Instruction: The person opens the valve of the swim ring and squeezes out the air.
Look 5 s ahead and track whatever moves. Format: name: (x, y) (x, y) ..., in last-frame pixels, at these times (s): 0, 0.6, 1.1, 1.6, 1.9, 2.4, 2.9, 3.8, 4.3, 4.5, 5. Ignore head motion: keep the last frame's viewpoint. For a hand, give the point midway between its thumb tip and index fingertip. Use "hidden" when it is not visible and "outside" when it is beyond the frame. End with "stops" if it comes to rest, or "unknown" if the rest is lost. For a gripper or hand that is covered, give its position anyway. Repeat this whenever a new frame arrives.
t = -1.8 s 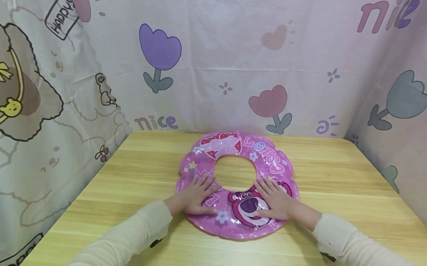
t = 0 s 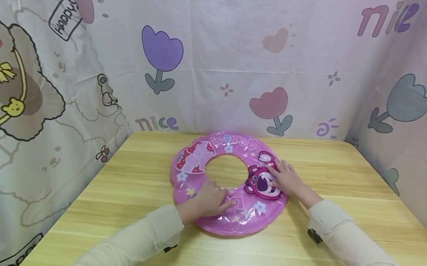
pink inflatable swim ring: (229, 182) (228, 183) (230, 184) (232, 183) (234, 181) (238, 179) stops
left hand: (225, 203) (215, 172) (195, 166) (195, 170) (197, 174) (200, 181) (204, 188) (202, 171) (205, 175) (207, 176) (208, 179)
right hand: (265, 176) (259, 181) (241, 207) (249, 206) (258, 201) (272, 191) (280, 184) (252, 206) stops

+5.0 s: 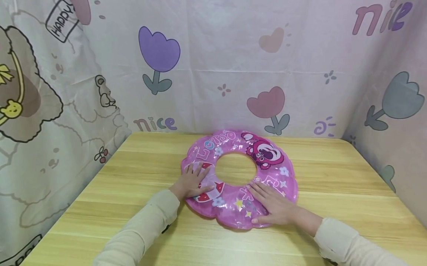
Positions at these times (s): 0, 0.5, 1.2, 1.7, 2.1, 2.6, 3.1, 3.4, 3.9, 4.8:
left hand: (206, 179) (207, 180) (212, 184) (227, 201) unknown
right hand: (247, 205) (246, 205) (246, 207) (247, 207) (246, 206) (245, 207) (248, 209) (257, 186) (263, 174) (259, 177)

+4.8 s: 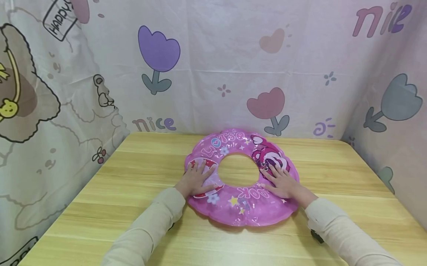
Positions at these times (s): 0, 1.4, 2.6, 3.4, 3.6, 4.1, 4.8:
right hand: (259, 178) (261, 178) (254, 199) (246, 203) (242, 207) (243, 208) (257, 168)

